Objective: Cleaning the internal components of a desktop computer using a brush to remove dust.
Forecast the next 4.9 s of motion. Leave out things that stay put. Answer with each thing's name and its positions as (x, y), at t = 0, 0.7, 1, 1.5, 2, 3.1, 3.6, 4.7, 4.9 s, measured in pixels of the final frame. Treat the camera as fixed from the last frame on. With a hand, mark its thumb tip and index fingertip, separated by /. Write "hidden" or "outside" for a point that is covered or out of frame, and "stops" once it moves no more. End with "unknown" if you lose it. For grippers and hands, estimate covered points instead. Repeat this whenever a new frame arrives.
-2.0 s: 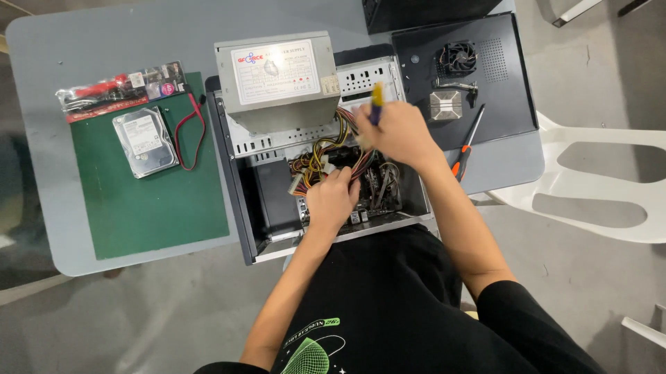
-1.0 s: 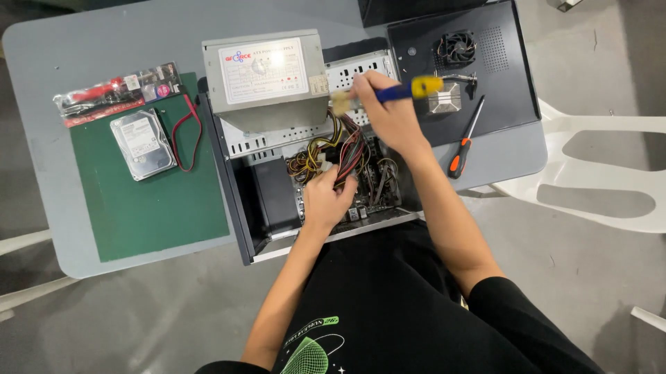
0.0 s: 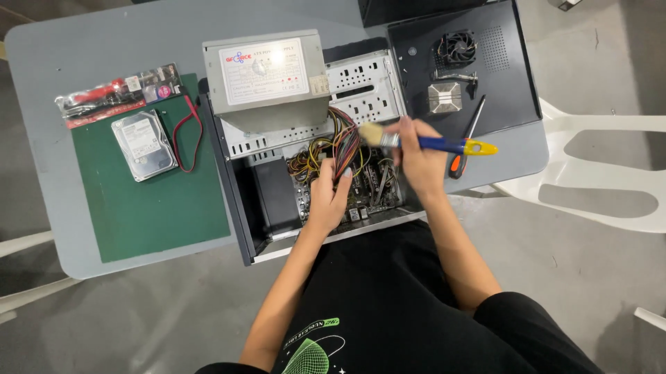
paintbrush with blue and yellow handle: (429, 142) (430, 160) (414, 171) (416, 166) (380, 147) (374, 109) (365, 111) (405, 129) (399, 152)
left hand: (345, 169)/(349, 171) (337, 166)/(343, 163) (357, 176)/(337, 160) (337, 168)/(335, 164) (353, 169)/(341, 169) (346, 171)/(343, 169) (338, 169)/(352, 159) (335, 164)/(339, 154) (328, 164)/(331, 153)
right hand: (406, 116)/(384, 132) (399, 138)/(381, 149) (380, 156)/(373, 171) (384, 145)/(370, 172) (358, 118)/(361, 142) (345, 101)/(350, 132) (342, 102)/(349, 133) (381, 109)/(367, 131) (371, 138)/(365, 167)

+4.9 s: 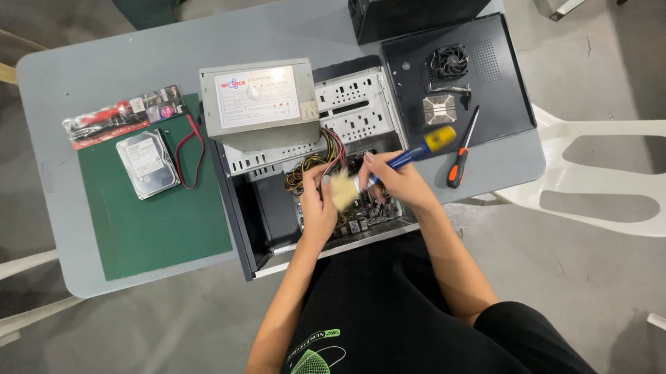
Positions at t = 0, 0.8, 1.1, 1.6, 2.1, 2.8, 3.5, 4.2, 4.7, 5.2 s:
paintbrush with blue and yellow handle: (394, 164) (395, 129) (357, 125) (390, 116) (373, 170) (384, 179) (361, 198) (388, 182) (378, 193) (375, 182)
left hand: (326, 177)/(329, 167) (330, 177)/(335, 167) (329, 178)/(334, 170) (331, 179)/(336, 173) (324, 178)/(330, 171) (312, 178)/(317, 172) (308, 180)/(316, 176) (312, 175)/(322, 173) (311, 177)/(320, 174) (307, 179)/(316, 175)
right hand: (367, 151)/(361, 180) (371, 110)/(354, 122) (332, 115)/(329, 133) (365, 98)/(350, 119) (345, 166)/(344, 190) (359, 163)/(346, 187) (333, 198)/(333, 216) (366, 162)/(348, 178) (345, 185)/(333, 203) (349, 167)/(333, 189)

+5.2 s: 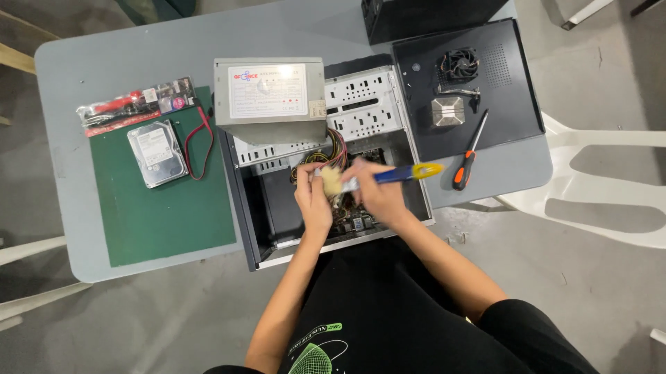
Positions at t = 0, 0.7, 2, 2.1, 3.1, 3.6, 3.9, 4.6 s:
paintbrush with blue and yellow handle: (382, 178) (392, 103) (381, 101) (378, 87) (377, 96) (370, 102) (374, 103) (369, 99)
left hand: (314, 173)/(323, 170) (320, 173)/(330, 166) (328, 162)/(328, 145) stops
right hand: (357, 162)/(340, 183) (386, 85)/(361, 83) (356, 90)/(346, 95) (363, 71)/(344, 72) (352, 87)/(341, 77) (335, 107)/(333, 110) (342, 101)/(336, 105) (340, 93)/(337, 82)

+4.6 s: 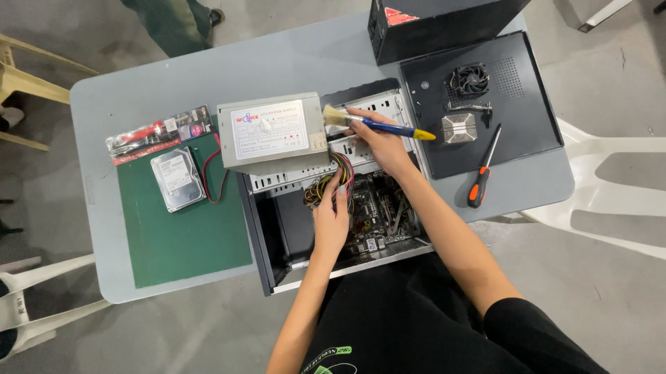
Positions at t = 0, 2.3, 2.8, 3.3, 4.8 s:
paintbrush with blue and yellow handle: (379, 126) (392, 130) (393, 128) (387, 125) (387, 134)
bundle of multicolored power cables: (331, 184) (336, 206) stops
left hand: (339, 190)/(339, 173) (176, 325)/(142, 320) unknown
right hand: (350, 122)/(347, 110) (367, 127)/(353, 122) (368, 126)/(356, 122) (369, 125)/(360, 110) (358, 134)/(347, 140)

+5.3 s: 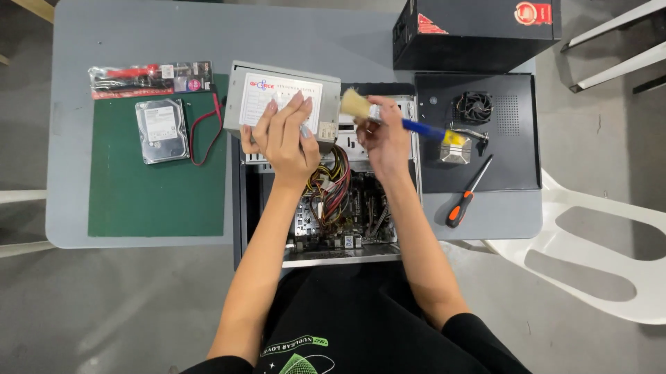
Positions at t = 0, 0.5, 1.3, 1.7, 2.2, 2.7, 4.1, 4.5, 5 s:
paintbrush with blue and yellow handle: (403, 123) (398, 129) (383, 132) (396, 119) (386, 131) (387, 139) (392, 140) (395, 134) (386, 141)
right hand: (376, 116)/(359, 116) (366, 130)/(356, 131) (350, 134)/(347, 136) (371, 121)/(362, 124) (355, 128)/(348, 135) (358, 130)/(357, 133) (364, 135)/(359, 136) (365, 124)/(363, 126) (355, 131)/(356, 137)

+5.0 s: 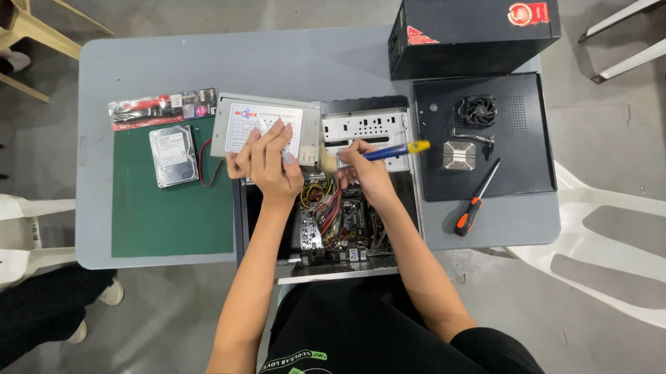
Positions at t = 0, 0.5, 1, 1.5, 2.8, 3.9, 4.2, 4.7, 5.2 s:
paintbrush with blue and yellow handle: (376, 155) (380, 148) (379, 148) (378, 146) (378, 159) (387, 157) (376, 200) (391, 219) (378, 232)
left hand: (290, 156)/(293, 129) (288, 157)/(292, 130) (288, 158)/(292, 129) (288, 158)/(292, 130) (289, 159)/(292, 130) (285, 177)/(286, 83) (293, 169)/(281, 100) (328, 213)/(329, 209) (344, 237)/(341, 238)
right hand: (344, 147)/(345, 153) (354, 141)/(350, 143) (346, 144)/(343, 148) (357, 134)/(350, 136) (352, 151)/(347, 152) (360, 166)/(355, 170) (357, 210)/(346, 192) (367, 208)/(347, 210) (336, 222)/(350, 238)

